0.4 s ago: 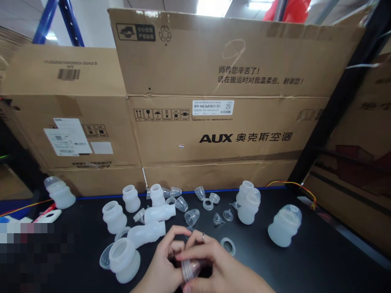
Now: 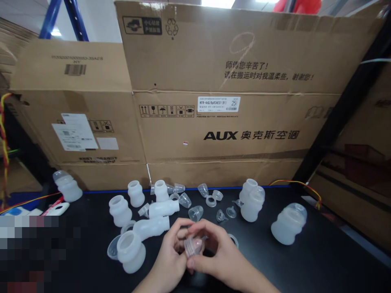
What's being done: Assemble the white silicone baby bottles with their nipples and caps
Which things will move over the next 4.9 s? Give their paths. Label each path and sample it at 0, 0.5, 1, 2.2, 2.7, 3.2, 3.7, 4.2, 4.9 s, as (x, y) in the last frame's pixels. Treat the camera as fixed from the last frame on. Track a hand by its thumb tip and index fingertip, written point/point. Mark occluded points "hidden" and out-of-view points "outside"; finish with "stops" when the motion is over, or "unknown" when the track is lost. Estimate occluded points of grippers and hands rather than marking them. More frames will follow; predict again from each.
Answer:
white silicone bottle: (131, 251) (131, 251) (147, 248) hidden (185, 234) (181, 245) (179, 247) (183, 242) (186, 246)
clear nipple with screw collar: (194, 247) (201, 237) (206, 224) (197, 234) (210, 221) (207, 232) (210, 233) (212, 235) (215, 237)
left hand: (201, 243)/(196, 231) (188, 244)/(192, 237) (165, 212)/(160, 224) unknown
right hand: (187, 271)/(189, 238) (194, 248)/(196, 231) (201, 233)/(199, 216) (203, 257)/(192, 218) (212, 234)/(209, 194) (209, 249)/(205, 207) (207, 257)/(202, 229) (206, 262)/(203, 231) (204, 258)/(206, 233)

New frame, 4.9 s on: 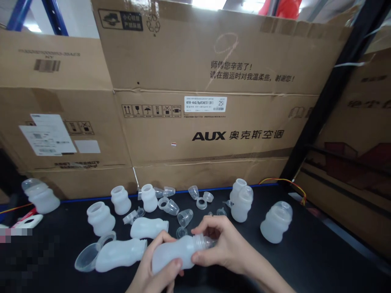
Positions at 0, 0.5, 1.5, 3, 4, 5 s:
white silicone bottle: (173, 255) (172, 254) (171, 253) (168, 244) (168, 246) (164, 236)
clear nipple with screw collar: (202, 243) (204, 249) (200, 247) (197, 234) (195, 240) hidden
right hand: (190, 268)/(193, 239) (193, 287)/(191, 245) (184, 280)/(189, 246) (191, 254)/(190, 230) (196, 262)/(191, 225) (185, 238)/(180, 226)

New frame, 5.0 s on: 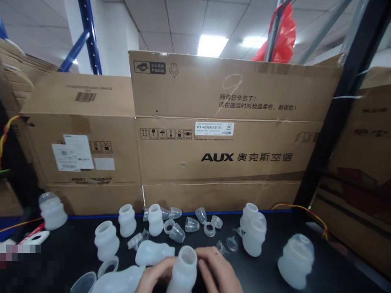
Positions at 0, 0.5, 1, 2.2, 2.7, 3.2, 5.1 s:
white silicone bottle: (174, 268) (172, 261) hidden (192, 290) (192, 292) (191, 286) (181, 277)
clear nipple with screw collar: hidden hidden (212, 254) (194, 268) (200, 277) (205, 259) (183, 239)
right hand: (195, 273)/(189, 257) outside/(177, 287) (212, 259)/(205, 239) (207, 278)/(207, 253) outside/(195, 254) (197, 272)/(202, 237) (182, 262)/(176, 242)

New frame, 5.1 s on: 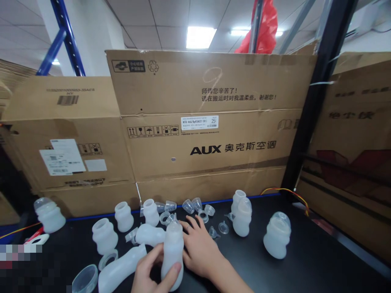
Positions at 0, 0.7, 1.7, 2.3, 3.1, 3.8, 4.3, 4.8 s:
white silicone bottle: (172, 259) (170, 252) (165, 275) (170, 258) (181, 245) (285, 191) (266, 237) (266, 237)
clear nipple with screw collar: (174, 227) (183, 230) (185, 243) (186, 237) (200, 229) (309, 190) (260, 212) (260, 212)
clear bottle cap: hidden (191, 218) (191, 235) (192, 230) (205, 226) (314, 191) (258, 209) (258, 209)
wide capped baby bottle: (277, 235) (277, 235) (277, 235) (277, 235) (277, 235) (277, 235) (281, 215) (277, 217)
clear silicone nipple: (183, 246) (183, 246) (183, 246) (183, 246) (183, 246) (183, 246) (183, 246) (178, 254)
left hand: (179, 262)/(176, 254) (179, 256)/(176, 248) (168, 250)/(180, 274) (181, 262)/(180, 241) (177, 258)/(179, 237) (183, 269)/(188, 252) (182, 265)/(190, 252) (175, 259)/(181, 255)
right hand: (175, 248)/(169, 231) (196, 212)/(193, 218) (192, 249)/(184, 232) (181, 233)/(186, 229) (187, 233)/(194, 225) (289, 183)/(319, 177) (276, 201)/(282, 195) (268, 189)/(272, 185)

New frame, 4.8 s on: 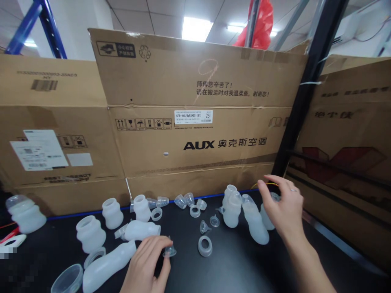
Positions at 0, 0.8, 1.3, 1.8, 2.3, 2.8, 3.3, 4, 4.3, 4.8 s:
white silicone bottle: (257, 224) (257, 224) (256, 234) (248, 212) (246, 213) (249, 217) stops
clear nipple with screw collar: (248, 204) hidden hidden (250, 196) (251, 200) (252, 204) stops
clear bottle cap: (247, 201) hidden hidden (250, 193) (252, 197) (253, 202) stops
clear silicone nipple: (169, 249) (169, 261) (166, 265) (170, 255) (169, 258) (173, 259) (174, 260) (170, 281) (169, 272) (184, 237)
translucent screw collar: (205, 246) (205, 246) (205, 246) (205, 246) (205, 246) (203, 246) (187, 243) (162, 287) (159, 278) (177, 239)
left hand: (167, 254)/(173, 249) (168, 257)/(174, 257) (166, 257)/(169, 264) (170, 255)/(174, 246) (171, 255)/(174, 251) (172, 255)/(172, 242) (173, 257)/(173, 252) (178, 278)/(169, 275) (178, 269)/(169, 270) (144, 242)/(154, 223)
right hand: (259, 183)/(263, 179) (244, 193)/(237, 188) (240, 211)/(238, 198) (245, 192)/(247, 188) (249, 188)/(248, 189) (202, 251)/(197, 223) (189, 253)/(185, 224) outside/(161, 264) outside/(159, 266) (175, 232)/(179, 230)

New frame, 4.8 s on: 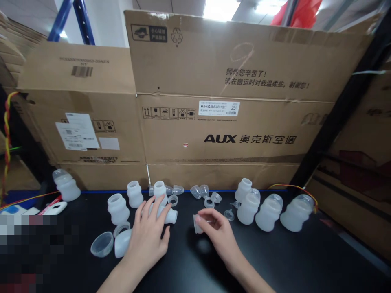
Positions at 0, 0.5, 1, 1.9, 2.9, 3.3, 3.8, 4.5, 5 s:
white silicone bottle: (164, 214) (179, 234) (177, 266) (173, 265) (185, 253) (180, 240) (180, 238) (176, 253) (177, 245)
clear silicone nipple: (202, 223) (203, 224) (203, 240) (202, 242) (201, 225) (195, 216) (194, 214) (193, 218) (199, 224)
translucent screw collar: (198, 224) (200, 227) (199, 246) (197, 248) (197, 232) (191, 223) (190, 222) (188, 227) (193, 228)
clear bottle cap: (204, 190) (204, 190) (204, 190) (204, 190) (204, 190) (204, 190) (201, 190) (194, 216) (200, 224)
left hand: (164, 222)/(173, 206) (184, 238)/(189, 221) (187, 242)/(195, 254) (183, 240)/(191, 255) (196, 240)/(196, 236) (192, 233)/(190, 224) (191, 232)/(190, 225) (184, 229)/(190, 237) (191, 244)/(188, 230)
right hand: (196, 218)/(198, 217) (196, 232)/(197, 214) (202, 266)/(196, 226) (200, 262)/(190, 238) (212, 208)/(207, 211) (213, 206)/(208, 197) (204, 194)/(202, 185) (190, 217)/(192, 227) (190, 220)/(205, 235)

